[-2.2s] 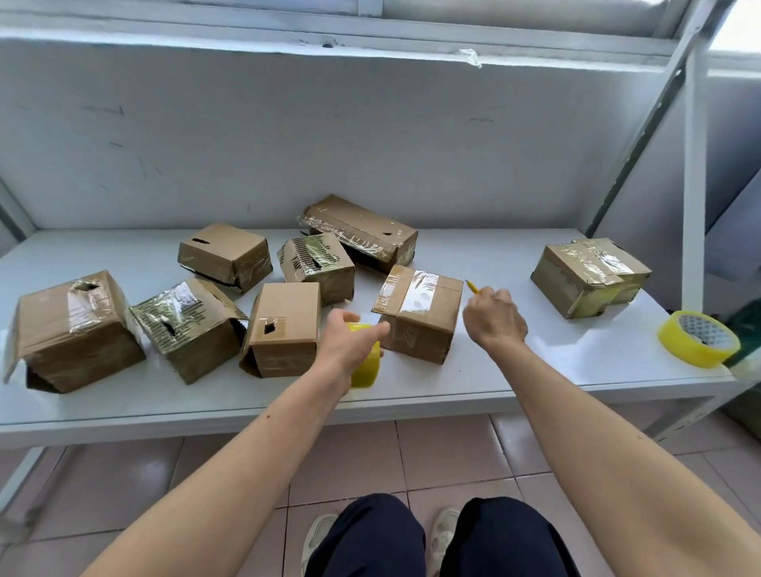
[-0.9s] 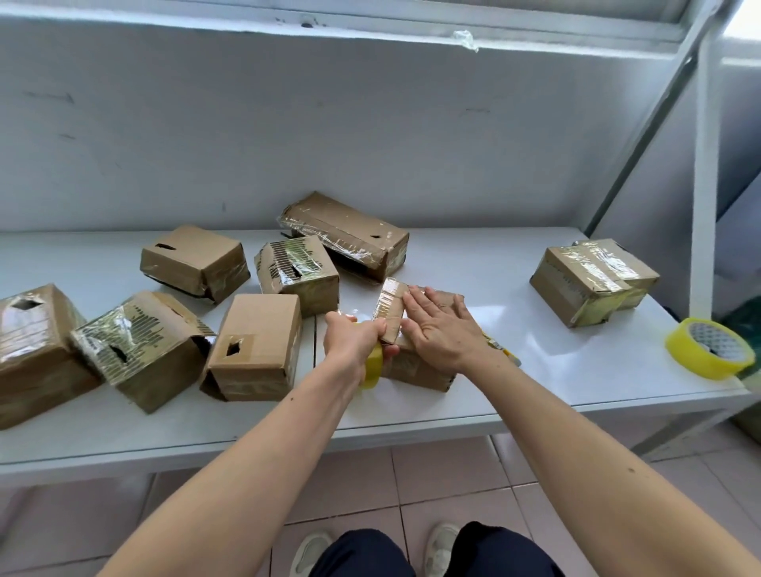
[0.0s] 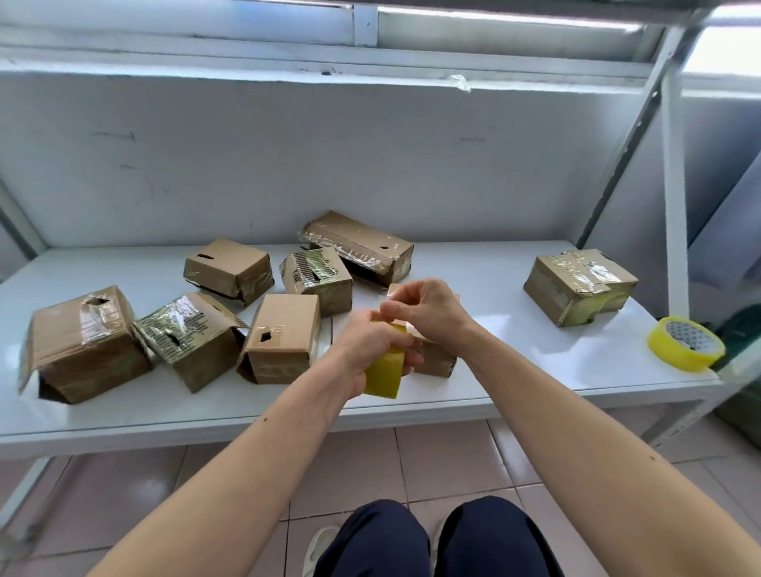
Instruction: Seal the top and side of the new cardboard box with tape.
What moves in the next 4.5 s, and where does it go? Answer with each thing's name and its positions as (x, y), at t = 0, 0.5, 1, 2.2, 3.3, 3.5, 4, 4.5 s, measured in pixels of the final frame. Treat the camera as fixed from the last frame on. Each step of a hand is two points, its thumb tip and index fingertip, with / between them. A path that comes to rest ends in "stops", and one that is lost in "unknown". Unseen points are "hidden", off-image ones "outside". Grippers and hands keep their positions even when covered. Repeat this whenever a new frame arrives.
small taped cardboard box with white label: (430, 345) (430, 345) (430, 345) (415, 315) (418, 321) (415, 319) (416, 312) (424, 295)
yellow tape roll: (385, 366) (404, 409) (415, 380) (411, 376) (397, 395) (398, 398) (402, 372) (413, 365)
left hand: (411, 344)/(404, 326) (427, 360)/(424, 369) (432, 341)/(430, 351) (426, 339)/(426, 346) (421, 367)/(420, 358) (421, 370)/(416, 351) (424, 348)/(421, 343) (428, 329)/(428, 341)
right hand: (379, 307)/(388, 313) (438, 266)/(447, 273) (416, 271)/(425, 278) (421, 270)/(428, 271) (412, 308)/(421, 290) (422, 321)/(426, 299) (431, 307)/(435, 295) (437, 266)/(458, 296)

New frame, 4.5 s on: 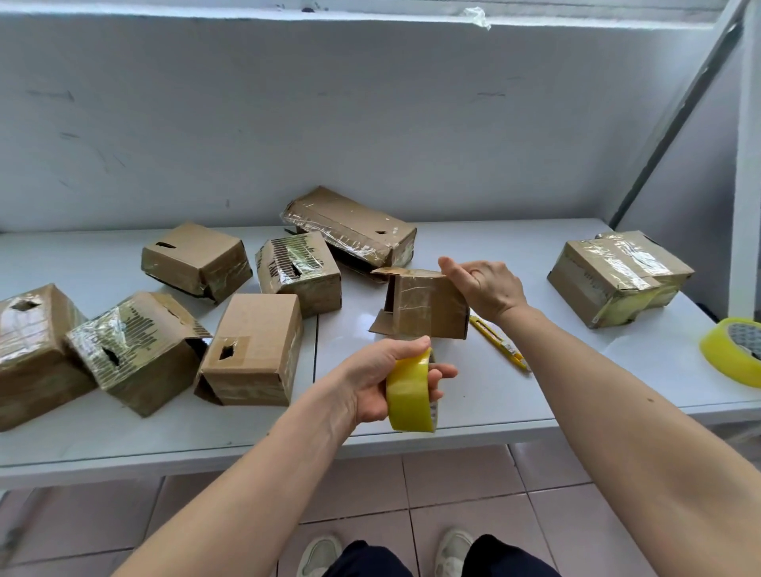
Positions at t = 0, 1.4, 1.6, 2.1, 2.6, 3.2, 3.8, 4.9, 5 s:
small taped cardboard box with white label: (426, 305) (399, 312) (400, 310) (398, 309) (389, 297) (387, 303) (394, 324) (392, 321) (390, 316)
yellow tape roll: (411, 391) (395, 381) (392, 386) (387, 382) (381, 391) (381, 417) (385, 410) (382, 405) (383, 393)
left hand: (431, 345)/(431, 359) (420, 336)/(422, 344) (418, 336)/(418, 350) (406, 356)/(414, 351) (402, 344)/(396, 342) (400, 364)/(404, 368) (407, 353)/(407, 361) (399, 381)/(413, 372) (404, 368)/(415, 359)
right hand: (444, 260)/(470, 296) (384, 258)/(416, 276) (389, 259)/(415, 261) (409, 307)/(409, 261) (411, 258)/(414, 252) (410, 241)/(412, 280) (411, 268)/(423, 286) (414, 360)/(411, 295) (411, 344)/(410, 293)

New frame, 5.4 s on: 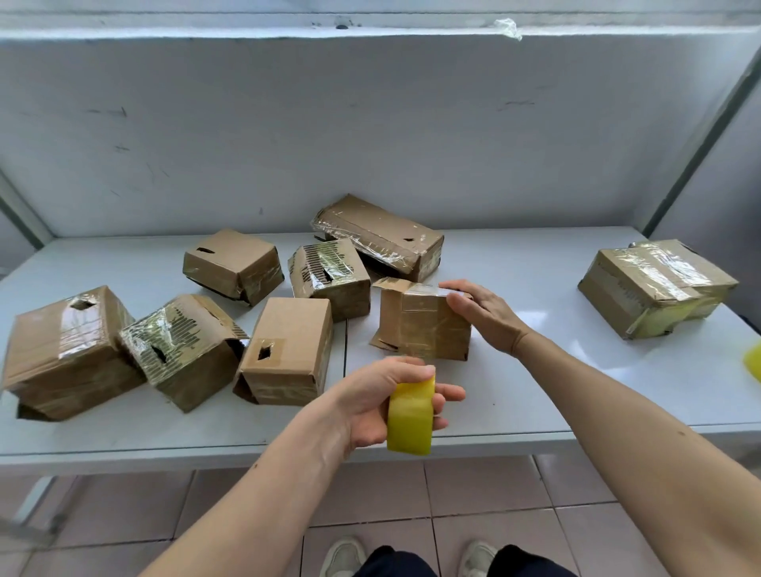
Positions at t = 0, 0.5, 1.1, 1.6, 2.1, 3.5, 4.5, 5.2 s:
small taped cardboard box with white label: (423, 319) (423, 311) (411, 308) (417, 309) (421, 304) stops
yellow tape roll: (411, 412) (415, 383) (420, 363) (412, 384) (417, 367) (425, 360) (404, 363) (403, 375)
yellow utility knife: (527, 351) (527, 351) (527, 351) (527, 351) (527, 351) (448, 312) (436, 293) (439, 287)
left hand: (433, 378)/(426, 372) (436, 342)/(437, 340) (436, 328)/(443, 329) (428, 345)/(415, 340) (436, 340)/(422, 319) (438, 325)/(428, 315) (420, 332)/(417, 323) (422, 348)/(418, 337)
right hand: (448, 294)/(435, 289) (443, 273)/(436, 306) (398, 260)/(412, 263) (421, 324)/(415, 262) (502, 286)/(510, 309) (470, 316)/(474, 317) (420, 300)/(428, 276) (455, 270)/(447, 289)

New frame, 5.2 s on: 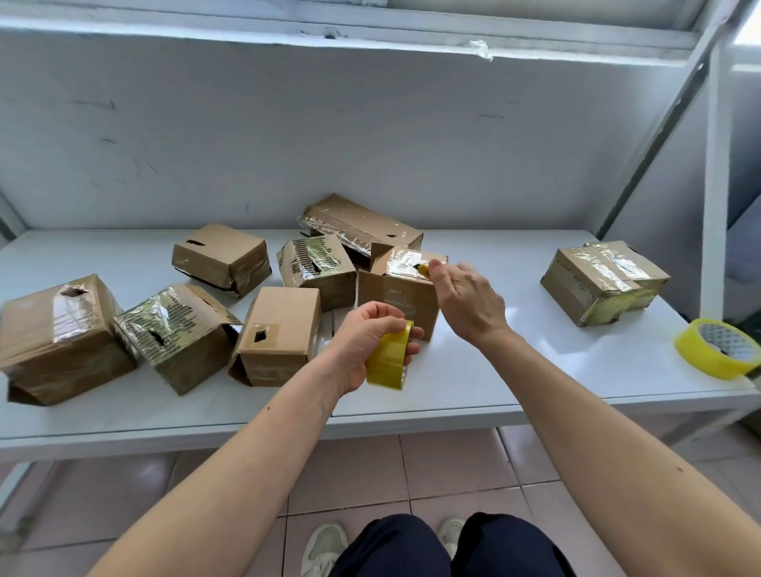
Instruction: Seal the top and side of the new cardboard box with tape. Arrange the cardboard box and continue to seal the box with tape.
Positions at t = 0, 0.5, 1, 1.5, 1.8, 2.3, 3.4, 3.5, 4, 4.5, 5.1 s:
small taped cardboard box with white label: (401, 289) (401, 289) (401, 289) (401, 289) (405, 286) (406, 308) (407, 350) (408, 351) (415, 346) (411, 338) (420, 334)
yellow tape roll: (389, 353) (404, 356) (440, 333) (499, 307) (490, 324) stops
yellow utility knife: (423, 270) (435, 297) (487, 322) (562, 281) (542, 299) (510, 328) stops
left hand: (406, 329)/(402, 319) (429, 326)/(421, 315) (458, 331)/(433, 312) (391, 266)/(374, 266) (383, 235)/(365, 230) (366, 261)/(380, 265) (391, 301)/(397, 305) (389, 300)/(397, 305) (386, 307)/(387, 308) (382, 298)/(386, 299) (404, 309)/(392, 291)
right hand: (435, 260)/(427, 278) (405, 289)/(432, 316) (437, 300)/(458, 314) (519, 296)/(507, 294) (495, 280)/(485, 281) (401, 252)/(416, 268) (405, 286)/(421, 298) (403, 287)/(421, 298) (411, 305)/(424, 288) (421, 308)/(424, 298) (433, 298)/(437, 298)

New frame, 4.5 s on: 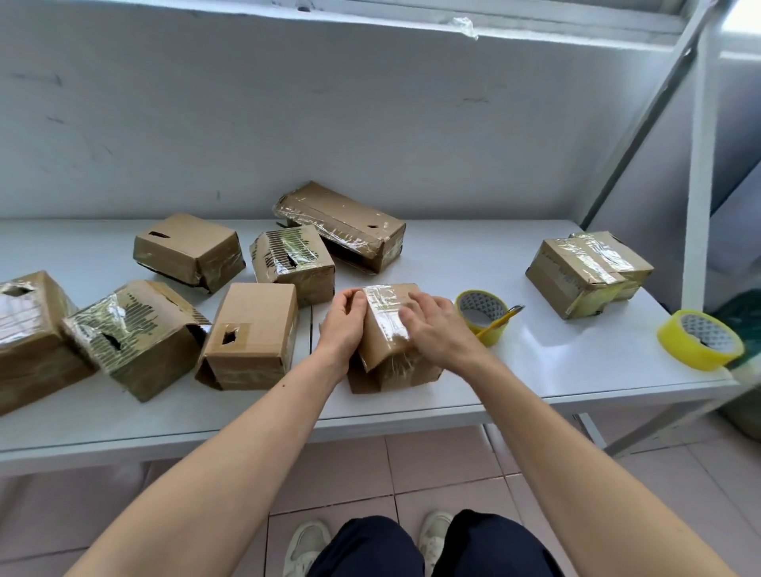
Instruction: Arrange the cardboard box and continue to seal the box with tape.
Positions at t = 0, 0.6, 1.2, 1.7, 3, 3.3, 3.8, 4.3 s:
yellow tape roll: (480, 318) (480, 318) (480, 318) (480, 318) (479, 317) (490, 331) (480, 284) (433, 266)
yellow utility knife: (498, 322) (498, 322) (498, 322) (498, 322) hidden (553, 320) (498, 283) (509, 271)
left hand: (363, 294)/(367, 294) (386, 305)/(373, 286) (389, 308)/(373, 280) (394, 316)/(372, 283) (413, 314)/(409, 283) (419, 307)/(416, 291) (419, 292)/(411, 270) (435, 259)/(434, 259)
right hand: (403, 305)/(407, 294) (416, 294)/(420, 293) (413, 308)/(414, 302) (413, 305)/(412, 301) (498, 327)/(488, 327) (506, 334)/(497, 332) (487, 277)/(497, 291) (453, 224)/(459, 243)

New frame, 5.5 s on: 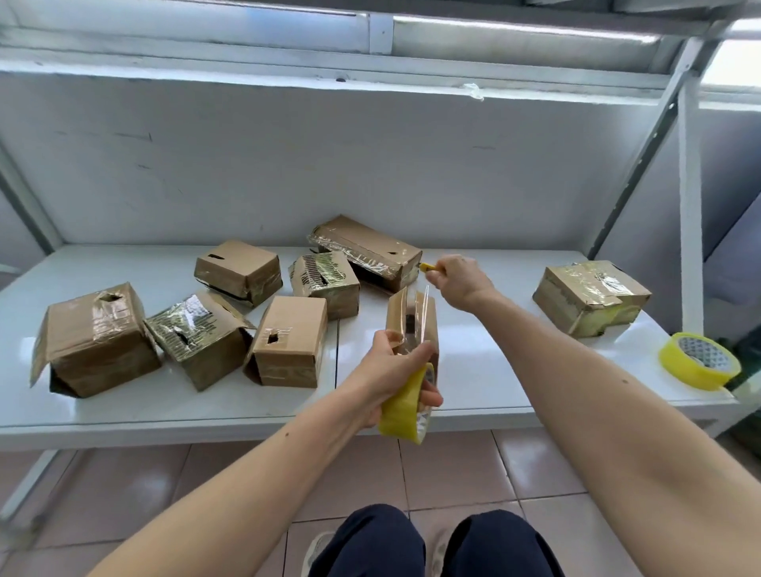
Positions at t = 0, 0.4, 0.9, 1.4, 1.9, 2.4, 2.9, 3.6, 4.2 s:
yellow tape roll: (408, 404) (406, 403) (425, 397) (428, 402) (426, 404) (424, 400) (422, 410) (407, 396) (419, 353)
yellow utility knife: (428, 268) (423, 279) (421, 281) (421, 284) (415, 282) (462, 327) stops
left hand: (433, 345)/(413, 343) (429, 343)/(422, 349) (432, 348)/(416, 341) (432, 357)/(415, 329) (433, 354)/(421, 331) (432, 350)/(420, 330) (432, 368)/(405, 355) (417, 371)/(416, 347) (422, 329)/(400, 312)
right hand: (428, 270)/(436, 283) (423, 285)/(428, 294) (419, 287)/(425, 293) (418, 290)/(425, 283) (410, 291)/(414, 297) (455, 300)/(455, 289) (409, 314)/(409, 294) (426, 332)/(428, 312) (443, 293)/(439, 298)

